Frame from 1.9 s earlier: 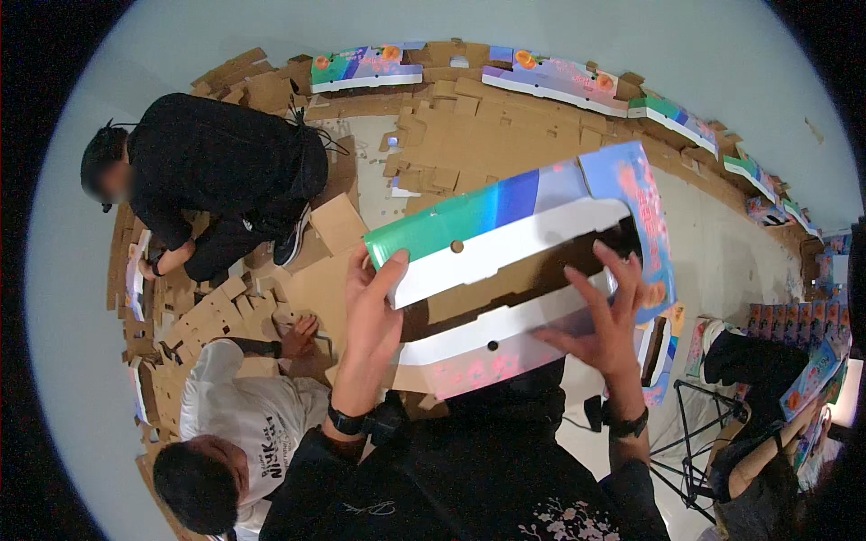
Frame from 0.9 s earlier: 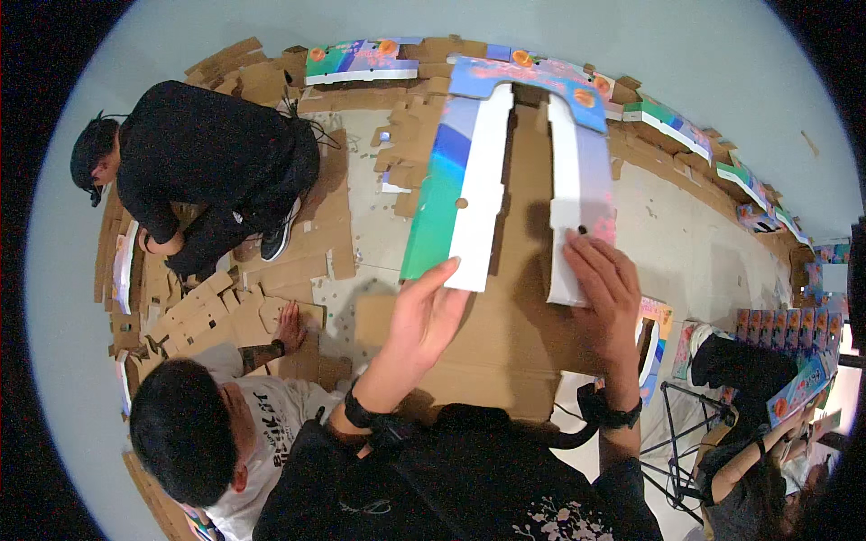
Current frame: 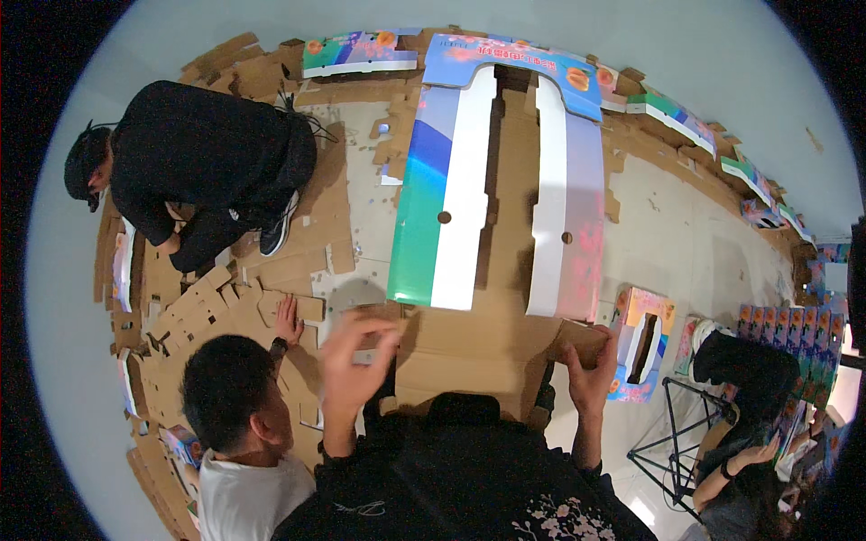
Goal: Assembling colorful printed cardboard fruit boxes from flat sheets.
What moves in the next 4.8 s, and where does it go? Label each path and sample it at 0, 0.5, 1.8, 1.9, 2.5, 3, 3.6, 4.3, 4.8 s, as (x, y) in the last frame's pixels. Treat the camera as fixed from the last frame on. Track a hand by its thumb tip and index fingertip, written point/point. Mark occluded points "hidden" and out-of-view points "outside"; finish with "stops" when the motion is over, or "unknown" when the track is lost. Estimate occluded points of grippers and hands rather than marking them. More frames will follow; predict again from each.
colorful printed fruit box: (503, 203) (491, 193) (506, 187) (505, 183) (490, 258) (492, 254) (492, 247) (495, 243) (623, 179)
left hand: (391, 341)/(375, 310) (400, 343)/(381, 315) (429, 302)/(401, 244) (415, 282)/(398, 243) (399, 412)/(400, 339) (401, 370)/(371, 313) (395, 352)/(386, 305) (414, 333)/(384, 266) (591, 307)/(547, 232)
right hand: (565, 345)/(588, 328) (566, 336)/(589, 320) (547, 330)/(572, 282) (555, 324)/(573, 296) (561, 412)/(575, 356) (570, 373)/(592, 330) (586, 361)/(586, 329) (585, 333)/(594, 308) (562, 335)/(647, 267)

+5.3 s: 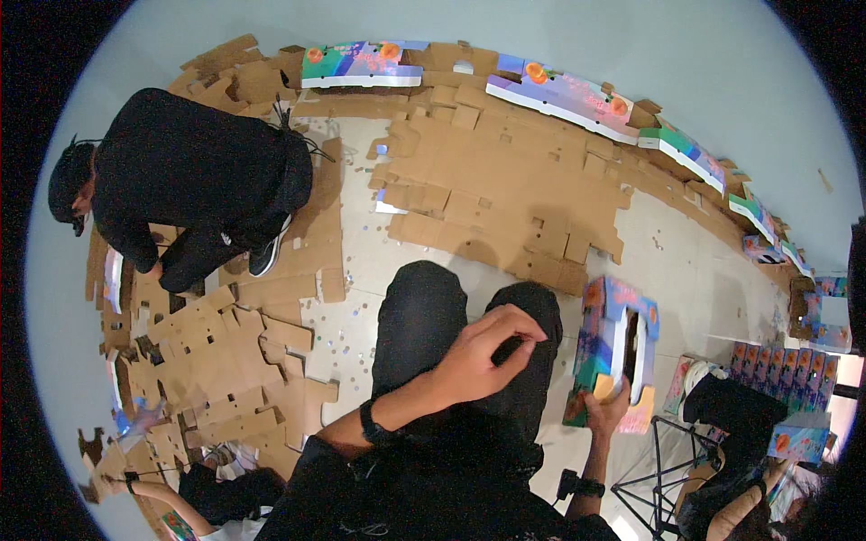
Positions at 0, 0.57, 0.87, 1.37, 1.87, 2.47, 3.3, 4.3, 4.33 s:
colorful printed fruit box: (616, 352) (648, 357) stops
colorful printed fruit box: (503, 189) (503, 189) (503, 189) (503, 189) (490, 178) (474, 197) (448, 294) (462, 337) (460, 340)
left hand: (529, 345)/(536, 337) (525, 354)/(532, 339) (527, 346)/(532, 331) (529, 347)/(530, 333) (536, 354)/(538, 338) (526, 356)/(525, 344) (558, 358)/(561, 290) (426, 460)/(438, 425) (424, 457)/(437, 422)
right hand: (586, 392)/(624, 376) (596, 332)/(617, 329) (569, 288)/(587, 285) (572, 285)/(590, 286) (578, 289)/(594, 294) (574, 262)/(582, 268) (425, 415)/(411, 394) (562, 440)/(562, 422) (564, 440)/(565, 422)

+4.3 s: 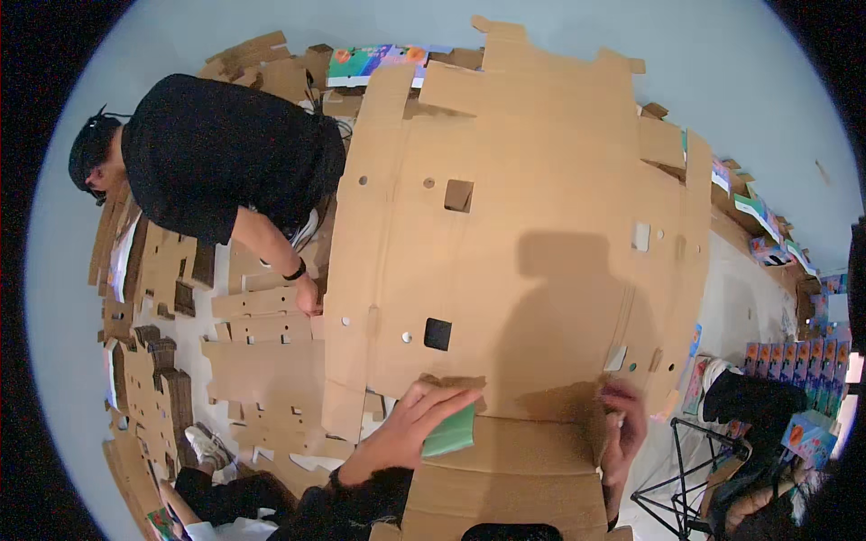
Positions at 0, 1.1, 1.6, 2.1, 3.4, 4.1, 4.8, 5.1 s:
colorful printed fruit box: (521, 270) (535, 299) (545, 303) (539, 298) (540, 291) (538, 310) (544, 306) (545, 301)
left hand: (456, 443)/(474, 399) (458, 428)/(470, 399) (455, 430)/(469, 403) (455, 422)/(467, 400) (433, 451)/(447, 417) (429, 487)/(468, 443) (413, 435)/(429, 383) (415, 421)/(417, 377)
right hand: (607, 416)/(605, 399) (659, 466)/(672, 429) (651, 479)/(680, 448) (632, 451)/(670, 415) (572, 456)/(564, 400) (566, 502)/(580, 438) (631, 448)/(621, 405) (629, 437)/(622, 397)

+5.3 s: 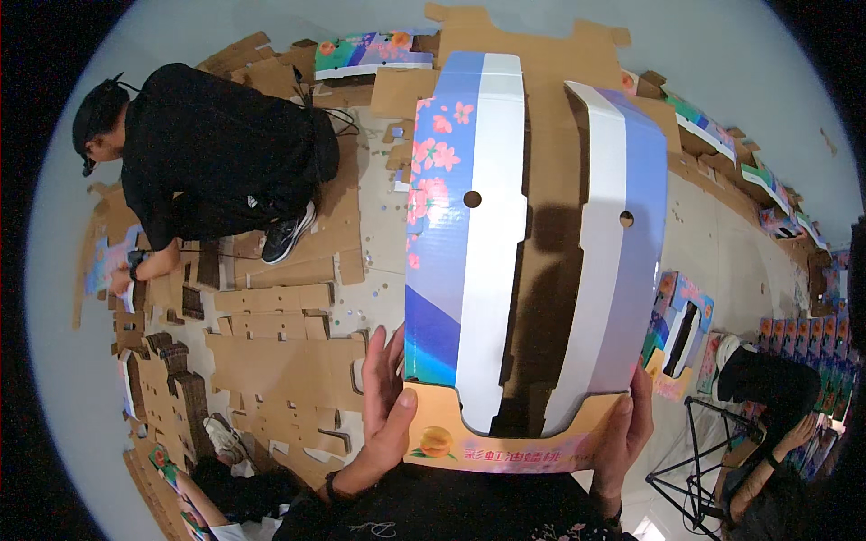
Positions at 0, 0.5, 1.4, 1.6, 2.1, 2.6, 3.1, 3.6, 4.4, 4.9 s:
colorful printed fruit box: (534, 273) (501, 316) (513, 350) (512, 366) (509, 346) (475, 157) (511, 222) (523, 232) (525, 236) (516, 218)
left hand: (410, 393)/(381, 332) (447, 527)/(471, 506) (382, 345)/(348, 291) (375, 365)/(331, 340) (355, 334)/(371, 305) (324, 213)/(365, 171) (384, 321)/(416, 279) (356, 390)/(326, 363) (431, 428)/(421, 395) (432, 417)/(357, 336)
right hand: (625, 397)/(627, 365) (691, 367)/(732, 306) (566, 412)/(607, 335) (554, 421)/(591, 347) (551, 415)/(571, 336) (526, 366)/(567, 269) (566, 375)/(579, 306) (575, 374)/(580, 339) (582, 426)/(613, 397) (566, 419)/(598, 385)

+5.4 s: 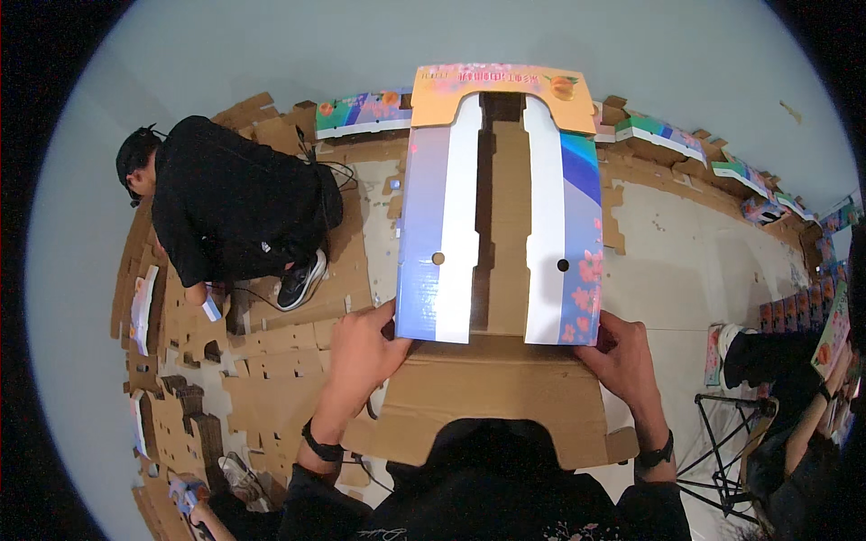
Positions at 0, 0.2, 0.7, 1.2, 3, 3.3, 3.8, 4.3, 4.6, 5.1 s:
colorful printed fruit box: (502, 223) (506, 252) (515, 305) (518, 300) (673, 361) stops
bundle of flat cardboard sheets: (281, 406) (281, 406) (281, 406) (281, 406) (281, 406) (303, 401) (284, 371) (271, 395) (255, 326) (401, 216)
left hand: (422, 329)/(400, 294) (418, 373)/(409, 331) (415, 453)/(433, 401) (422, 393)/(413, 343) (374, 404)/(375, 402) (358, 399)/(370, 401) (337, 377)/(325, 372) (265, 464)/(269, 450) (234, 480)/(240, 454) (267, 409)/(297, 360)
right hand: (574, 349)/(588, 316) (578, 379)/(586, 341) (587, 464)/(611, 386) (620, 388)/(618, 349) (609, 376)/(626, 358) (594, 377)/(608, 360) (611, 365)/(614, 355) (566, 245)/(562, 233) (445, 236)/(429, 291) (578, 198)/(550, 198)

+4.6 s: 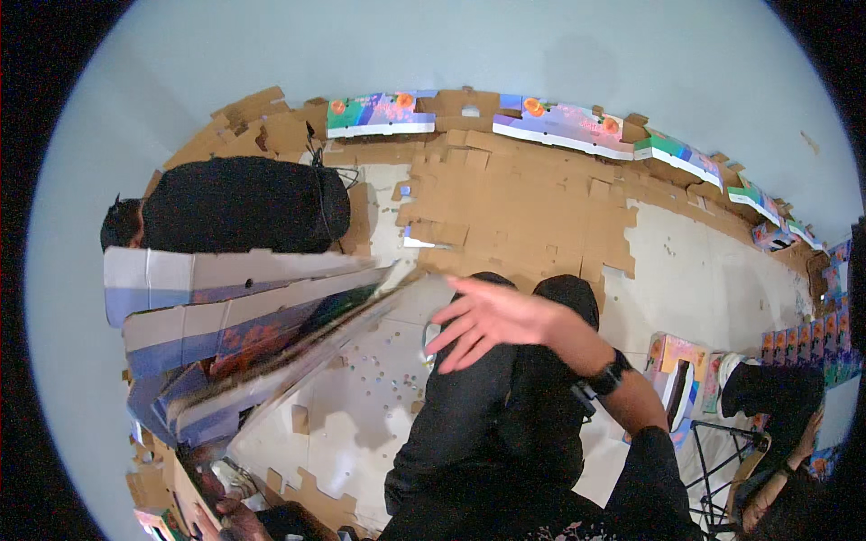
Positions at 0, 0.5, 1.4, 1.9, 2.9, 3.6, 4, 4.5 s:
bundle of flat cardboard sheets: (257, 352) (404, 268) (518, 202) (518, 202) (518, 202) hidden hidden hidden
flat die-cut cardboard sheet: hidden hidden (529, 201) (517, 205) (476, 248) (463, 273) (416, 357) (318, 494)
left hand: (235, 495)/(241, 469) (274, 457)/(301, 408) (420, 277)/(427, 268) (418, 278)/(430, 271) (577, 301)/(577, 234) (461, 462)/(466, 412) (444, 453)/(465, 421) (463, 476)/(450, 444)
right hand: (456, 271)/(435, 320) (596, 237)/(567, 231) (564, 326)/(566, 325) (596, 304)/(600, 312) (427, 407)/(421, 399) (590, 427)/(583, 421) (601, 419)/(606, 407) (672, 439)/(671, 429)

